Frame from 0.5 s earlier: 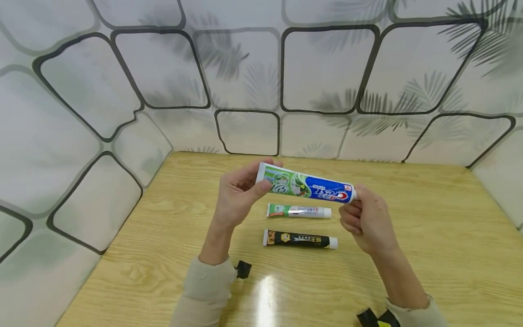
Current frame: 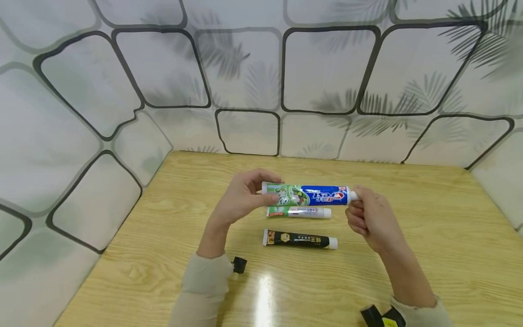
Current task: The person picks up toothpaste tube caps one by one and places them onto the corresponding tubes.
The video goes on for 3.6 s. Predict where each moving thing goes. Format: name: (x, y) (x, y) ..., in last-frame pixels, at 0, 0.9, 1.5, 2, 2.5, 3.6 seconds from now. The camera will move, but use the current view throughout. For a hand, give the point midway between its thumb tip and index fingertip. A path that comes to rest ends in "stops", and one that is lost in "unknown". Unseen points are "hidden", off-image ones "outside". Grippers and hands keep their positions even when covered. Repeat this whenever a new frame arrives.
blue and green Crest toothpaste tube: (309, 195) (303, 186) (300, 186) (297, 184) (299, 182) (299, 190)
left hand: (279, 187) (273, 175) (274, 176) (272, 177) (274, 178) (274, 185)
right hand: (355, 196) (339, 197) (331, 190) (326, 187) (332, 185) (331, 192)

